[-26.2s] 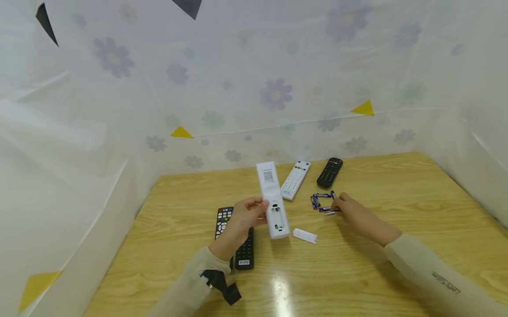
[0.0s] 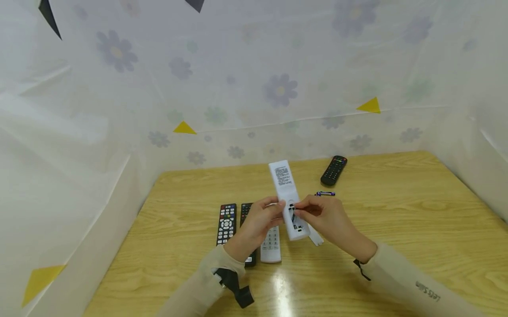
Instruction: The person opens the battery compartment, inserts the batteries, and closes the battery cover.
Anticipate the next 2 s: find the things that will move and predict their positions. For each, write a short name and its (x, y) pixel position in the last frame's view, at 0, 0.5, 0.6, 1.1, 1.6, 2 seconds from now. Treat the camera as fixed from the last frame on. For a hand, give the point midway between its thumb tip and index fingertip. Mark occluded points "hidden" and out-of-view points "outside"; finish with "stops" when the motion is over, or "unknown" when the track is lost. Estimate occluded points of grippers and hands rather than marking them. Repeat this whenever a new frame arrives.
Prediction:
white remote with printed text label: hidden (290, 200) (290, 200) (286, 199) (284, 199) (279, 197)
blue and silver battery: hidden (295, 219) (295, 219) (292, 220) (290, 220) (283, 214)

